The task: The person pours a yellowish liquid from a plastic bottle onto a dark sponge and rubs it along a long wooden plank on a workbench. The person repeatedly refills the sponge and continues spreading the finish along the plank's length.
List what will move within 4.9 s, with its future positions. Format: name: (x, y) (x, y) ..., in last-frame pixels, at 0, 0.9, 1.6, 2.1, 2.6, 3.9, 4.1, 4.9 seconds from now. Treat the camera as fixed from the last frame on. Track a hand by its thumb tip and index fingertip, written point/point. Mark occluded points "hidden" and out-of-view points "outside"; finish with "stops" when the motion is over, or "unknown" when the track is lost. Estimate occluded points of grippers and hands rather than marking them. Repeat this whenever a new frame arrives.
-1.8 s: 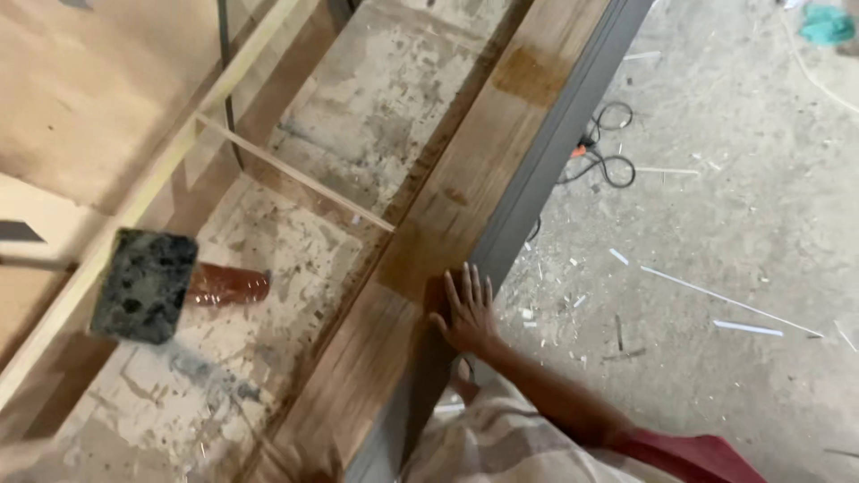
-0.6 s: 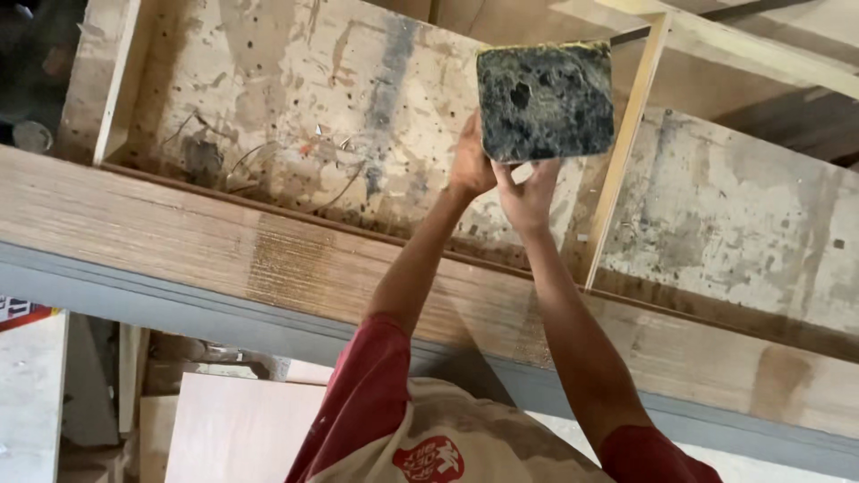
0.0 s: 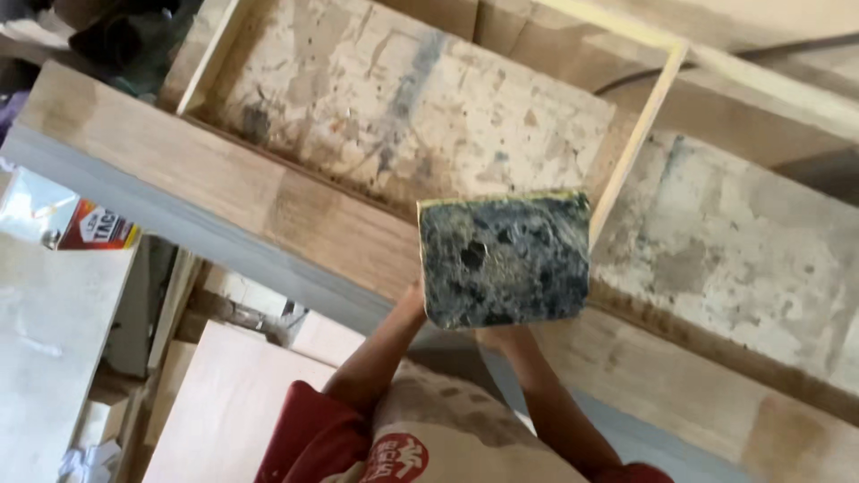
dark rectangular spreader pad (sponge): (503, 260) outside outside outside outside outside outside outside
left hand: (462, 251)/(461, 244) outside/(492, 481) outside outside outside outside outside outside
right hand: (494, 277)/(503, 273) outside outside outside outside outside outside outside

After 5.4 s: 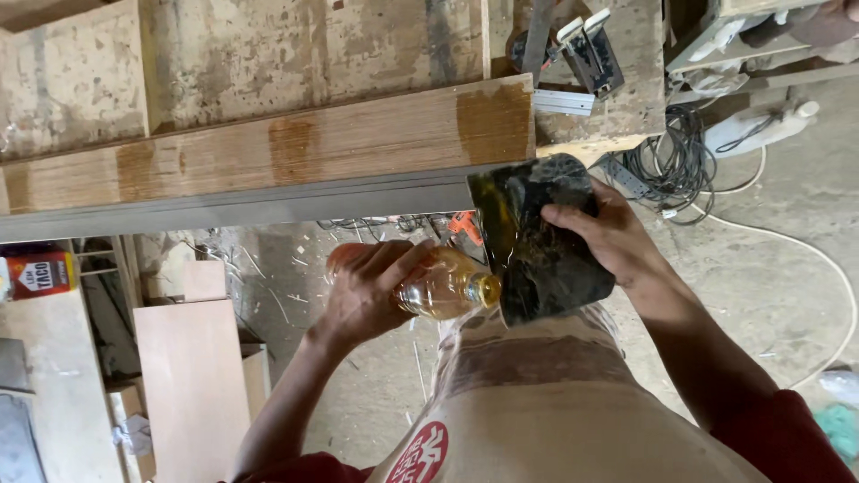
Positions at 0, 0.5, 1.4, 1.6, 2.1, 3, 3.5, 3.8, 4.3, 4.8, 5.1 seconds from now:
dark rectangular spreader pad (sponge): (541, 239) (544, 240) (564, 145) (554, 187) (579, 211) (513, 199) (441, 196) (471, 201) (473, 190) (506, 186) (519, 182)
plastic bottle of amber liquid: (413, 279) (426, 279) (453, 214) (450, 192) (372, 107) (352, 37) hidden hidden hidden hidden hidden
left hand: (430, 282)/(442, 241) (439, 283)/(448, 251) (454, 243)/(445, 175) (456, 222)/(429, 153) (398, 111)/(346, 87) (377, 53)/(327, 38) (534, 233)/(536, 256) (574, 227)/(581, 246) (591, 212)/(596, 217) (594, 221)/(588, 216) (593, 229)/(587, 222)
right hand: (553, 206)/(564, 190) (547, 202)/(571, 177) (581, 120)/(593, 108) (559, 156)/(568, 129) (584, 189)/(594, 160) (520, 208)/(524, 202) (453, 205)/(432, 196) (475, 226)/(446, 208) (485, 208)/(459, 205) (519, 191)/(498, 200) (544, 188)/(512, 199)

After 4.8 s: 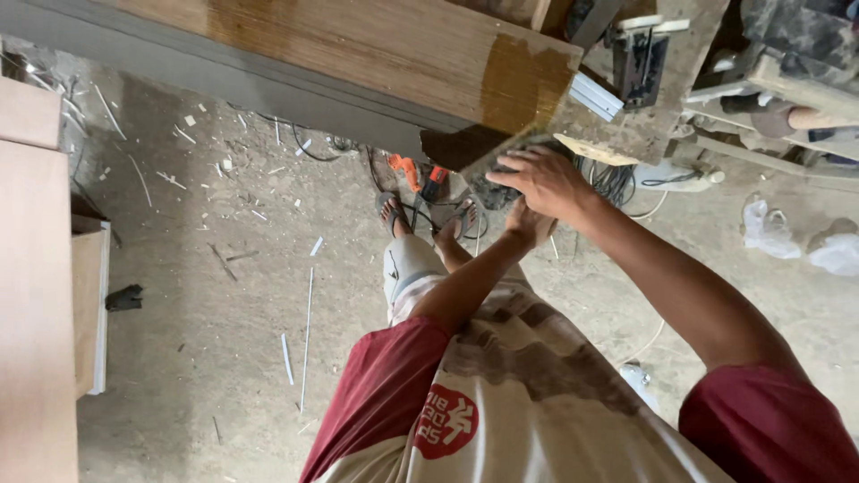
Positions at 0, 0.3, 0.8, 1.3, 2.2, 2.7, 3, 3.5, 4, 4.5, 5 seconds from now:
dark rectangular spreader pad (sponge): (510, 166) (523, 167) (559, 189) (525, 161) (557, 187) (485, 186) (434, 179) (440, 158) (442, 173) (400, 162) (390, 138)
left hand: (551, 221)/(545, 213) (550, 230)/(547, 221) (414, 199)/(417, 205) (397, 148)/(386, 161) (393, 146)/(386, 161) (374, 164)/(368, 163) (368, 161)/(384, 119) (373, 159)/(384, 114) (371, 151)/(383, 113) (339, 145)/(349, 100) (322, 141)/(335, 96)
right hand: (523, 178)/(495, 178) (544, 184)/(508, 181) (580, 212)/(548, 202) (554, 194)/(512, 182) (577, 215)/(544, 198) (508, 211)/(475, 181) (431, 199)/(417, 156) (433, 184)/(417, 141) (437, 196)/(419, 160) (398, 201)/(376, 149) (387, 169)/(367, 128)

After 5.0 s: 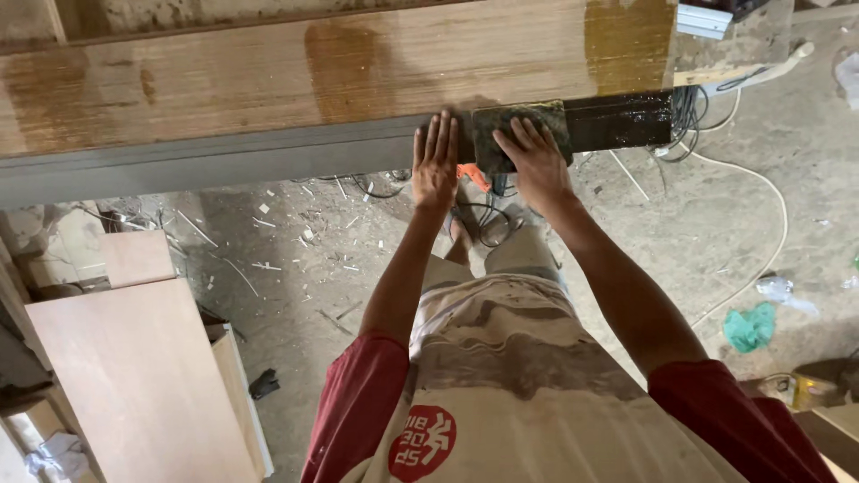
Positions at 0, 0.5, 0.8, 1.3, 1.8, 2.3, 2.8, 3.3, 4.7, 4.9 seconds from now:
dark rectangular spreader pad (sponge): (519, 136) (520, 194) (462, 144) (468, 177) (400, 154) (414, 178) (366, 178) (351, 153) (321, 213) (284, 201)
left hand: (447, 166)/(456, 119) (434, 165)/(444, 120) (388, 170)/(395, 124) (393, 170)/(395, 125) (339, 175)/(339, 127) (342, 168)/(339, 126) (308, 178)/(290, 133) (287, 180)/(272, 133) (233, 187)/(217, 143) (210, 188)/(186, 144)
right hand: (523, 166)/(497, 135) (523, 207)/(489, 182) (458, 180)/(440, 144) (476, 205)/(441, 174) (410, 180)/(375, 149) (420, 203)/(388, 175) (381, 200)/(343, 174) (367, 180)/(329, 153) (333, 227)/(312, 210) (301, 221)/(276, 206)

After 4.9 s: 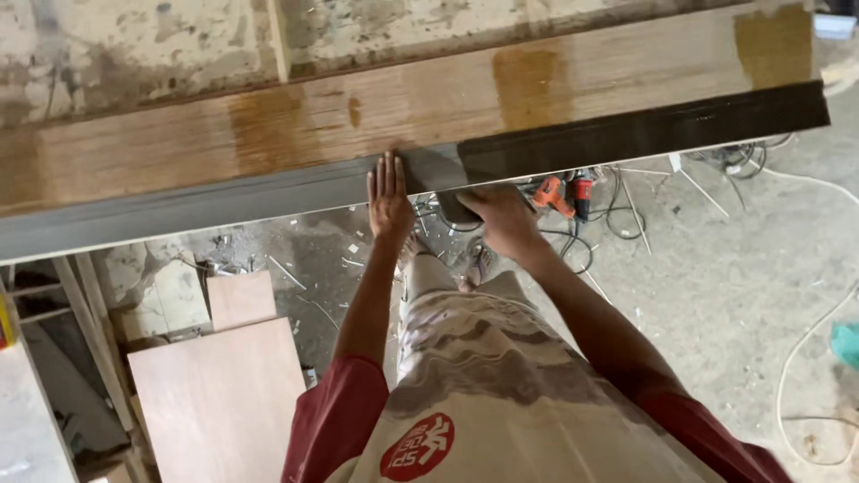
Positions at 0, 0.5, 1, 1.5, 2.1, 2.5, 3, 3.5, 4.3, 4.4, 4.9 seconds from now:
dark rectangular spreader pad (sponge): (476, 204) (449, 171) (453, 204) (434, 175) (437, 221) (394, 187) (439, 190) (532, 168) (613, 209) (646, 189) (660, 127)
left hand: (403, 199)/(398, 157) (387, 206)/(386, 163) (381, 201)/(384, 159) (371, 202)/(370, 161) (368, 203)/(367, 162) (353, 206)/(351, 166) (355, 205)/(350, 163) (354, 209)/(350, 164) (584, 44)/outside outside outside
right hand: (493, 222)/(468, 209) (457, 196)/(425, 173) (460, 215)/(430, 196) (444, 194)/(410, 167) (451, 231)/(421, 211) (402, 204)/(366, 183) (445, 205)/(419, 184) (533, 189)/(514, 167) (622, 222)/(609, 212) (659, 208)/(635, 187) (663, 157)/(659, 152)

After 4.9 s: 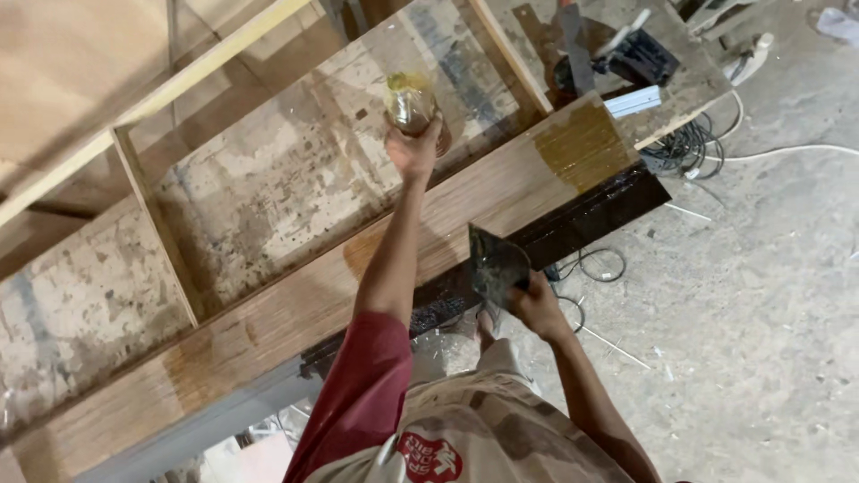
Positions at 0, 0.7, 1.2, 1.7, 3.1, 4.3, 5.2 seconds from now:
dark rectangular spreader pad (sponge): (497, 266) (450, 322) (336, 462) outside outside outside (186, 468)
plastic bottle of amber liquid: (413, 110) (304, 383) outside outside outside outside outside
left hand: (439, 115)/(399, 109) (299, 416)/(243, 393) outside outside outside outside outside
right hand: (510, 292)/(505, 289) (458, 314)/(460, 307) (331, 446)/(339, 428) outside/(326, 430) (324, 479)/(346, 430) outside/(225, 476) (168, 465)/(191, 430)

